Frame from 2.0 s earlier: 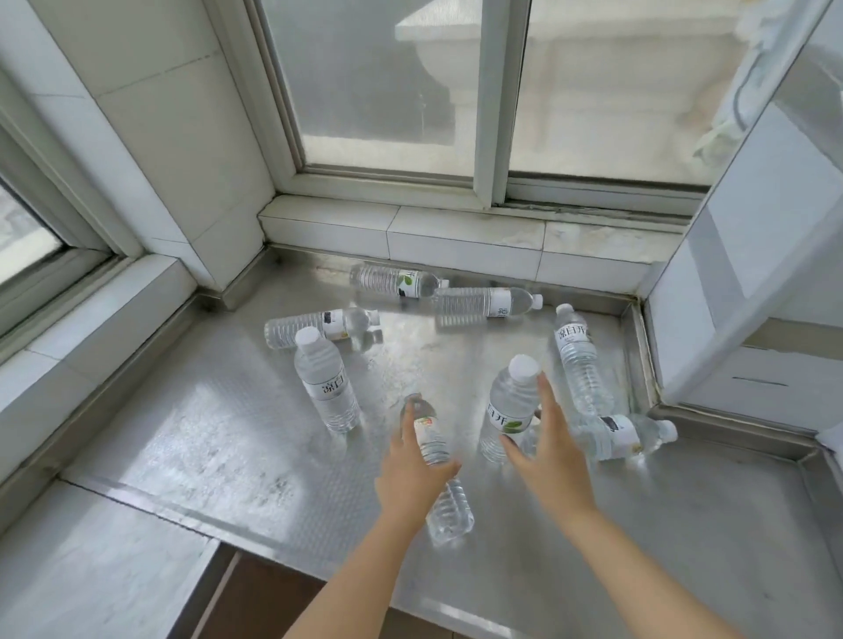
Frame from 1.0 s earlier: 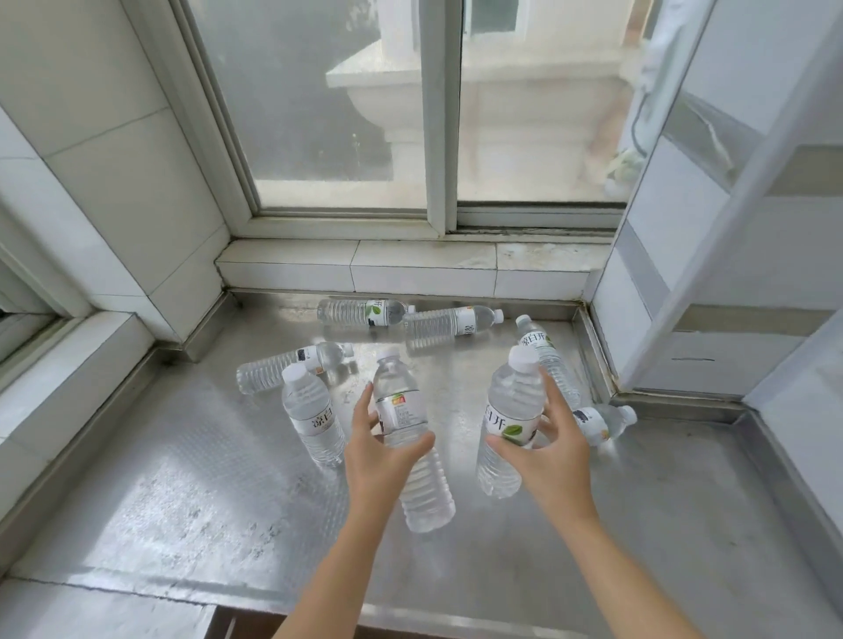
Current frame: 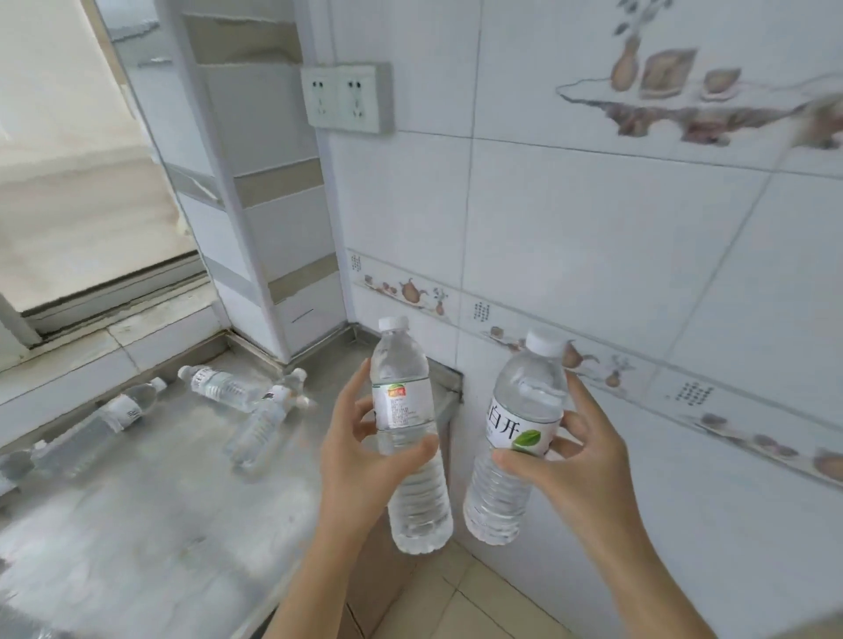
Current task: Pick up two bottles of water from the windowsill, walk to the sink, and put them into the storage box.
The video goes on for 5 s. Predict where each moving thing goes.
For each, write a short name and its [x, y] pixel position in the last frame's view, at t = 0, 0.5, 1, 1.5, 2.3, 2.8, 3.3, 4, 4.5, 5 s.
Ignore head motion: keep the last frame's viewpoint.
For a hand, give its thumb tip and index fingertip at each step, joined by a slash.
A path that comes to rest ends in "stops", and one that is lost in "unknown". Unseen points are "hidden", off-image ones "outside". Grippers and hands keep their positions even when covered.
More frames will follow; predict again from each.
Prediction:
clear water bottle with white label: [410, 437] [752, 544] outside outside outside outside outside outside outside outside
clear water bottle with green leaf label: [516, 439] outside outside outside outside outside outside outside hidden hidden
left hand: [439, 449]/[380, 364] outside/[800, 458] outside outside outside outside outside outside unknown
right hand: [494, 464]/[551, 365] outside outside outside unknown

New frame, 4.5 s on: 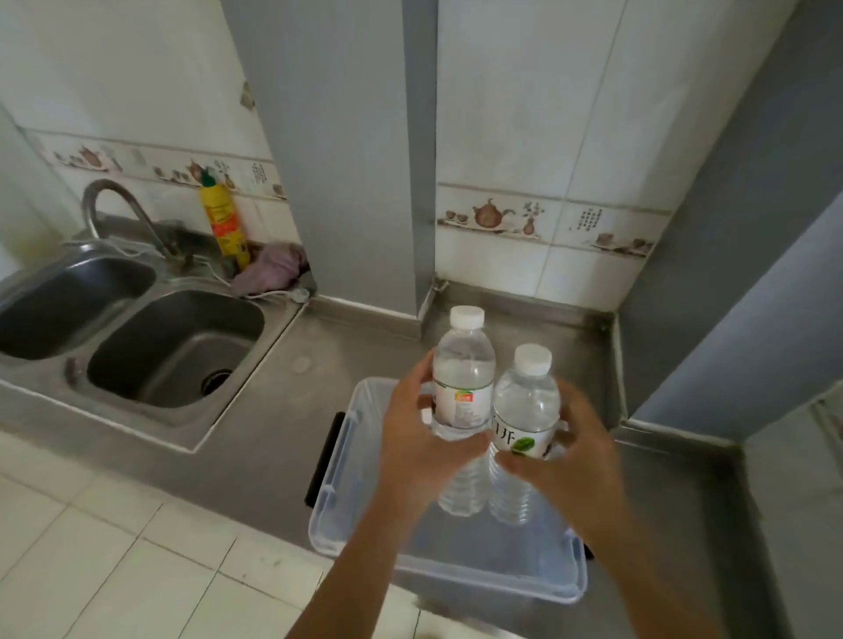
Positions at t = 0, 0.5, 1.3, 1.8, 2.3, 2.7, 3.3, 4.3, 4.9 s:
clear water bottle with white label: [462, 411] [479, 427] [493, 421] [477, 407] [477, 407] [477, 407] hidden hidden hidden
clear water bottle with green leaf label: [522, 435] [533, 436] [536, 430] [525, 408] [525, 408] [525, 408] hidden hidden hidden
left hand: [491, 438]/[447, 360] [496, 443]/[467, 386] [509, 431]/[489, 374] [582, 490]/[582, 412] outside unknown
right hand: [496, 460]/[535, 385] [498, 434]/[534, 406] [536, 435]/[556, 412] [625, 528]/[630, 501] outside unknown

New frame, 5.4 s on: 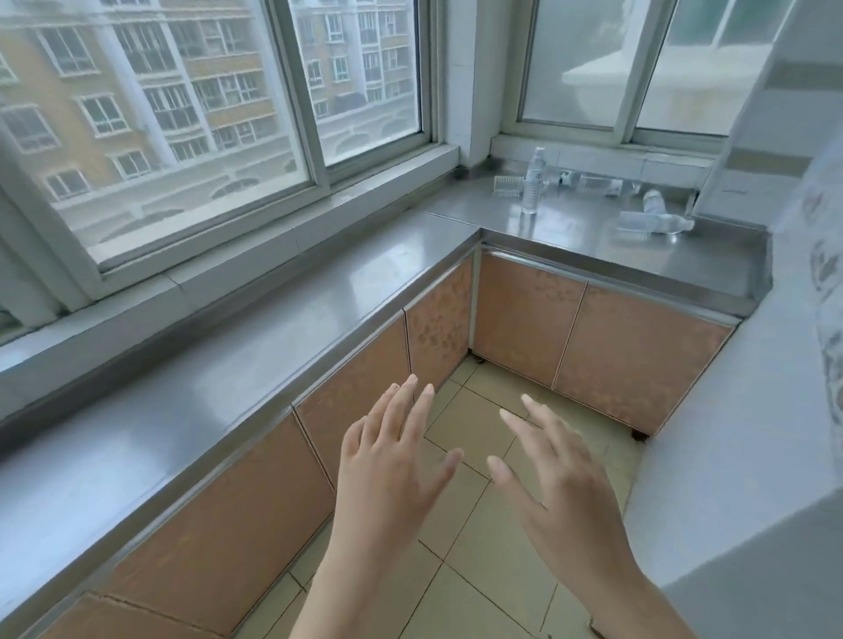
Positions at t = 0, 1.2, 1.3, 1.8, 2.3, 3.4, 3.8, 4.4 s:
clear water bottle with wide white cap: [532, 182] [532, 182] [532, 182] [532, 182] [532, 182] [532, 182] [542, 179] [629, 175]
clear water bottle with white label: [655, 223] [655, 223] [655, 223] [655, 223] [655, 223] [616, 224] [601, 188] [657, 183]
left hand: [456, 450]/[428, 394] [582, 203]/[573, 189] [586, 193]/[579, 177] [604, 185]/[597, 173] [610, 185]/[599, 181] [547, 196]/[531, 166] [555, 179]/[540, 160] [630, 166]/[642, 162]
right hand: [496, 461]/[500, 414] [607, 199]/[614, 198] [611, 194]/[619, 190] [631, 187]/[639, 185] [620, 211]/[627, 212] [609, 208]/[632, 216] [592, 178]/[619, 175] [642, 174]/[687, 173]

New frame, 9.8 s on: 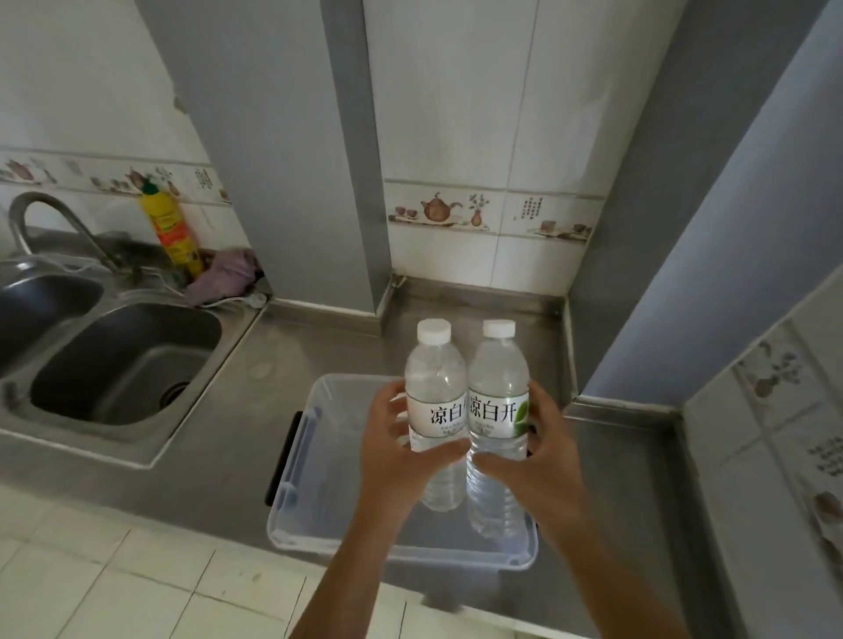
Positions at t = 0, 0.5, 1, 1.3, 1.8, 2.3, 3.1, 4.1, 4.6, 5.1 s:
clear water bottle with wide white cap: [437, 415] [436, 430] [438, 440] [437, 439] [440, 443] [440, 443] hidden hidden hidden hidden
clear water bottle with white label: [498, 428] [492, 430] [488, 444] [489, 446] [484, 462] [484, 462] hidden hidden hidden hidden
left hand: [477, 449]/[420, 387] [466, 459]/[420, 413] [470, 479]/[425, 424] [473, 467]/[423, 419] [471, 432]/[464, 402] outside/[764, 624] unknown
right hand: [468, 462]/[506, 384] [455, 457]/[493, 410] [455, 459]/[494, 417] [455, 459]/[491, 420] [522, 465]/[534, 441] outside unknown

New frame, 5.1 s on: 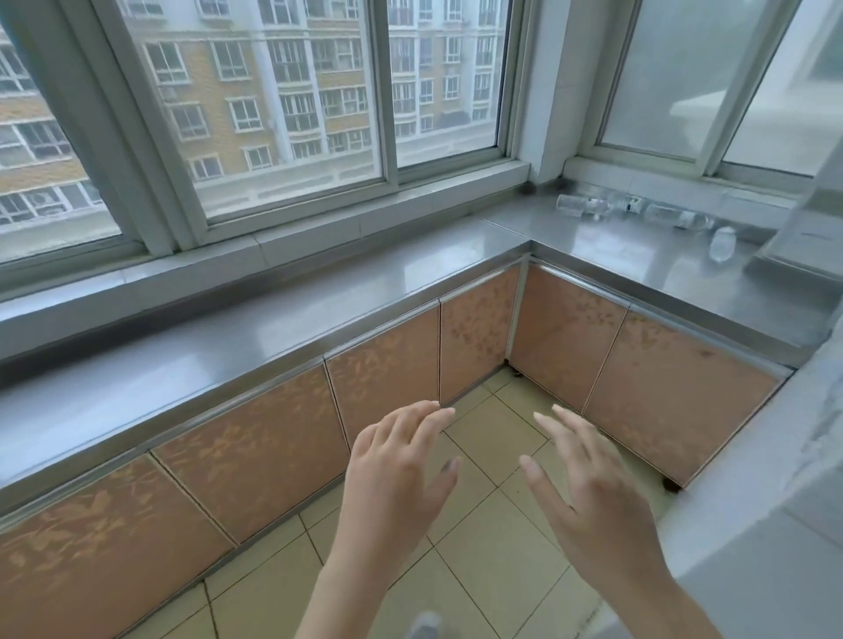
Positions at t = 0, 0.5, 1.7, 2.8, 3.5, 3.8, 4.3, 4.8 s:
clear water bottle with green leaf label: [722, 244] [722, 244] [722, 244] [718, 234] [667, 215] [634, 208] [632, 208] [655, 201]
clear water bottle with white label: [581, 206] [581, 206] [581, 206] [581, 206] [581, 206] [586, 207] [587, 208] [627, 189]
left hand: [455, 461]/[448, 419] [480, 298]/[480, 274] [628, 227]/[628, 212] [649, 225]/[650, 215] [615, 205]/[615, 195] [580, 211]/[592, 200] [598, 205]/[587, 204] [636, 183]/[629, 187]
right hand: [531, 463]/[534, 419] [525, 290]/[538, 273] [664, 211]/[675, 203] [704, 238]/[725, 235] [658, 209]/[679, 207] [626, 203]/[646, 201] [623, 202]/[645, 199] [645, 195]/[672, 192]

